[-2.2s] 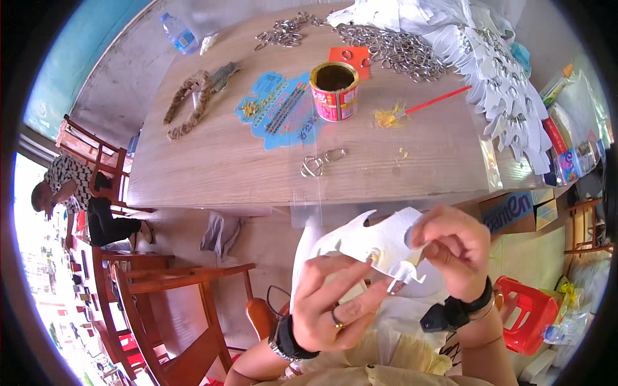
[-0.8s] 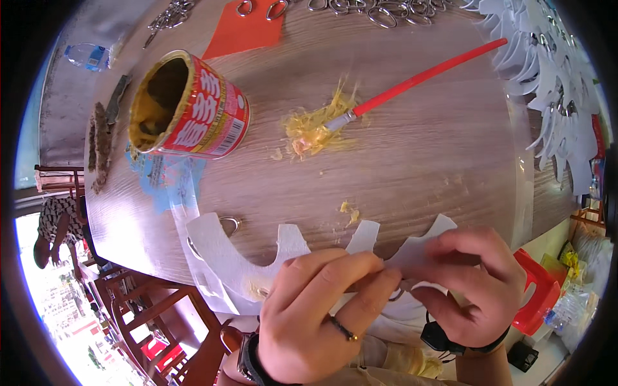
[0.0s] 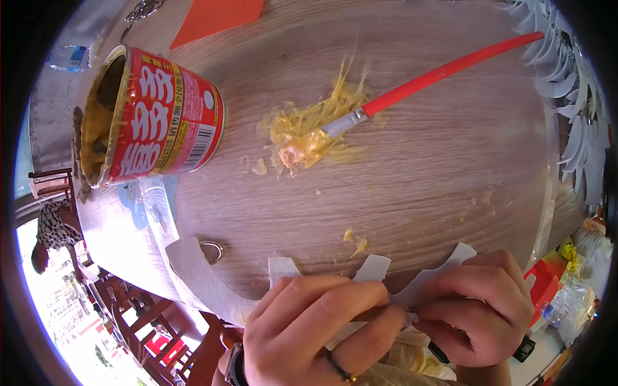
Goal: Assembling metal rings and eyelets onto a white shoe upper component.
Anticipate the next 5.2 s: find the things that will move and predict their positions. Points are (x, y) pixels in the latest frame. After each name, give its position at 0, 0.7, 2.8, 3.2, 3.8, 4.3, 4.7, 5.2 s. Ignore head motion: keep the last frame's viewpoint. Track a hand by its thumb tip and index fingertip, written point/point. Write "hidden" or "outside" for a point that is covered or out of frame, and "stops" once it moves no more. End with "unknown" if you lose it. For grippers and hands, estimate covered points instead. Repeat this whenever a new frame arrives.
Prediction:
white shoe upper piece: (280, 273) (272, 284) (274, 265) (257, 251) (300, 229) (311, 218) (334, 248) (329, 242)
left hand: (385, 315)/(393, 307) (373, 312)/(370, 314) (391, 275)/(399, 260) (391, 283)/(394, 259) (383, 264)/(401, 230) (407, 264)/(416, 234) (399, 296)/(402, 266) (408, 293)/(409, 261)
right hand: (413, 320)/(426, 309) (424, 296)/(435, 300) (416, 295)/(425, 264) (425, 282)/(428, 246) (429, 275)/(428, 244) (422, 256)/(432, 224) (419, 248)/(439, 242) (413, 248)/(421, 232)

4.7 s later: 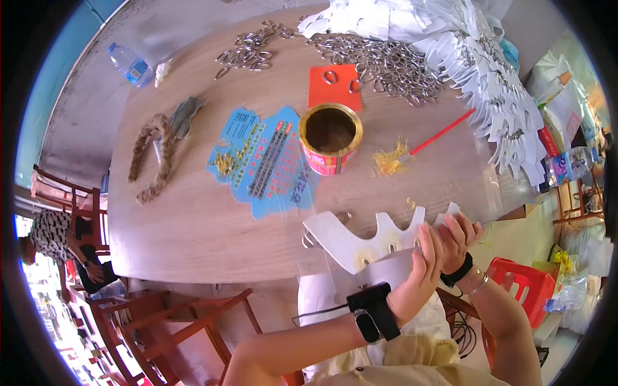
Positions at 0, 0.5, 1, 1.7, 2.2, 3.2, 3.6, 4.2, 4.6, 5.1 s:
white shoe upper piece: (379, 242) (377, 236) (361, 229) (366, 230) (360, 232) (367, 228) stops
left hand: (426, 258)/(425, 233) (431, 255)/(427, 229) (414, 248)/(416, 221) (400, 264)/(411, 229) (397, 264)/(406, 231) (427, 253)/(422, 228) stops
right hand: (428, 238)/(440, 228) (425, 235)/(428, 224) (419, 231)/(416, 213) (420, 233)/(412, 222) (427, 231)/(416, 222) (414, 230)/(418, 220) stops

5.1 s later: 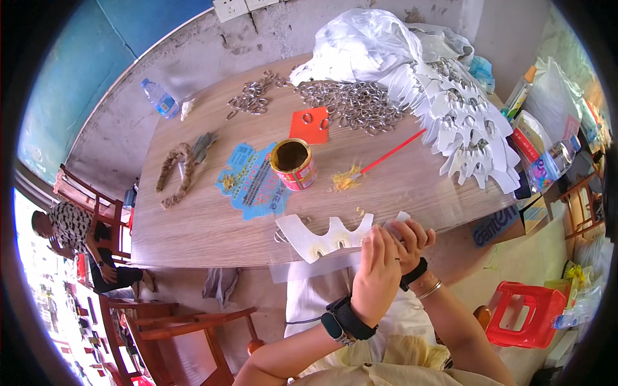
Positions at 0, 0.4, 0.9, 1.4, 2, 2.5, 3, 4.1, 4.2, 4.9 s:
left hand: (388, 260)/(381, 234) (388, 259)/(381, 233) (385, 261)/(380, 237) (380, 262)/(378, 238) (373, 276)/(373, 236) (386, 278)/(374, 234) (380, 272)/(377, 236) (372, 273)/(372, 241) stops
right hand: (380, 242)/(384, 234) (381, 243)/(382, 234) (383, 242)/(382, 234) (391, 236)/(385, 229) (401, 252)/(390, 241) (394, 240)/(393, 242) (396, 247)/(385, 231) (395, 243)/(386, 237) (397, 243)/(388, 236) (399, 238)/(394, 242)

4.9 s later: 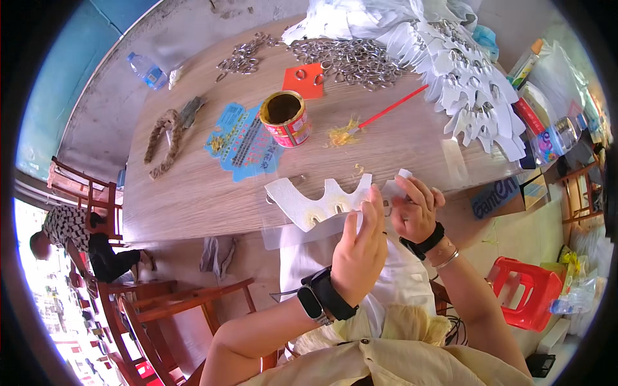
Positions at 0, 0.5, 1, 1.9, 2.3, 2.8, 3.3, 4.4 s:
white shoe upper piece: (331, 201) (325, 200) (335, 200) (343, 250) (342, 301) (353, 304) (360, 319) (368, 330)
left hand: (369, 234)/(369, 204) (383, 232)/(373, 199) (372, 289)/(370, 283) (333, 284)/(343, 272) (309, 310)/(325, 294) (313, 314)/(334, 291) (327, 320)/(332, 306) (340, 345)/(340, 331)
right hand: (400, 201)/(395, 205) (388, 213)/(389, 188) (390, 219)/(389, 200) (367, 301)/(362, 277) (382, 282)/(381, 277) (393, 272)/(395, 274) (391, 293)/(396, 293) (386, 297)/(393, 297)

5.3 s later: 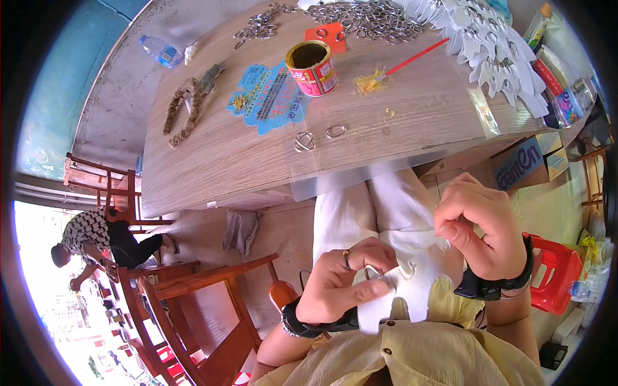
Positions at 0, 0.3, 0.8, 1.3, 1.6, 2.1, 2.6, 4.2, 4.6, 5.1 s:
white shoe upper piece: (415, 281) (418, 282) (413, 264) (386, 220) (378, 225) (373, 224) (336, 233) (329, 236) (338, 252) (319, 265)
silver metal ring: (335, 131) (335, 131) (335, 131) (335, 131) (335, 131) (335, 131) (341, 131) (383, 120) (368, 227) (350, 280)
left hand: (388, 296)/(385, 281) (387, 295)/(391, 282) (383, 272)/(386, 259) (267, 251)/(348, 179) (307, 266)/(353, 175) (357, 240)/(378, 232) (332, 259)/(342, 251) (342, 258)/(351, 269) (344, 270)/(365, 261) (333, 285)/(343, 255)
right hand: (440, 231)/(447, 231) (443, 230)/(450, 230) (437, 224)/(441, 226) (431, 191)/(432, 194) (420, 195)/(421, 192) (404, 161)/(383, 175) (341, 131)/(349, 125) (377, 115)/(375, 111) (380, 225)/(373, 204) (353, 275)/(346, 261)

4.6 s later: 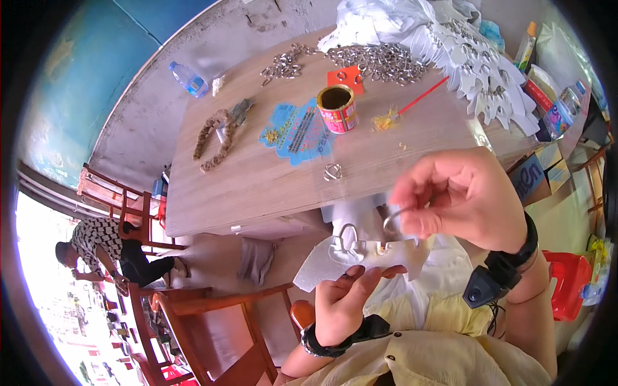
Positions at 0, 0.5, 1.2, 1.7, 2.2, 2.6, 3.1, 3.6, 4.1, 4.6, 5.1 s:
white shoe upper piece: (365, 259) (351, 267) (351, 274) (360, 280) (363, 292) (363, 296) (372, 296) (380, 284) (388, 282) (386, 280) (373, 258)
silver metal ring: (395, 223) (383, 266) (382, 267) (391, 273) (395, 286) (396, 289) (396, 287) (401, 281) (417, 287) (418, 288) (406, 266)
left hand: (371, 273)/(387, 265) (362, 284)/(371, 258) (363, 293)/(374, 259) (379, 307)/(366, 263) (394, 313)/(372, 271) (393, 306)/(379, 278) (391, 311)/(366, 274) (395, 300)/(383, 268) (408, 296)/(398, 264) (407, 293)/(400, 259) (394, 275)/(385, 253)
right hand: (403, 221)/(397, 208) (384, 263)/(380, 250) (377, 264)/(375, 251) (382, 266)/(387, 250) (389, 281)/(394, 266) (394, 285)/(400, 278) (388, 277)/(388, 275) (412, 260)/(404, 265) (412, 280)/(393, 280) (411, 283)/(406, 276) (415, 261)/(410, 256)

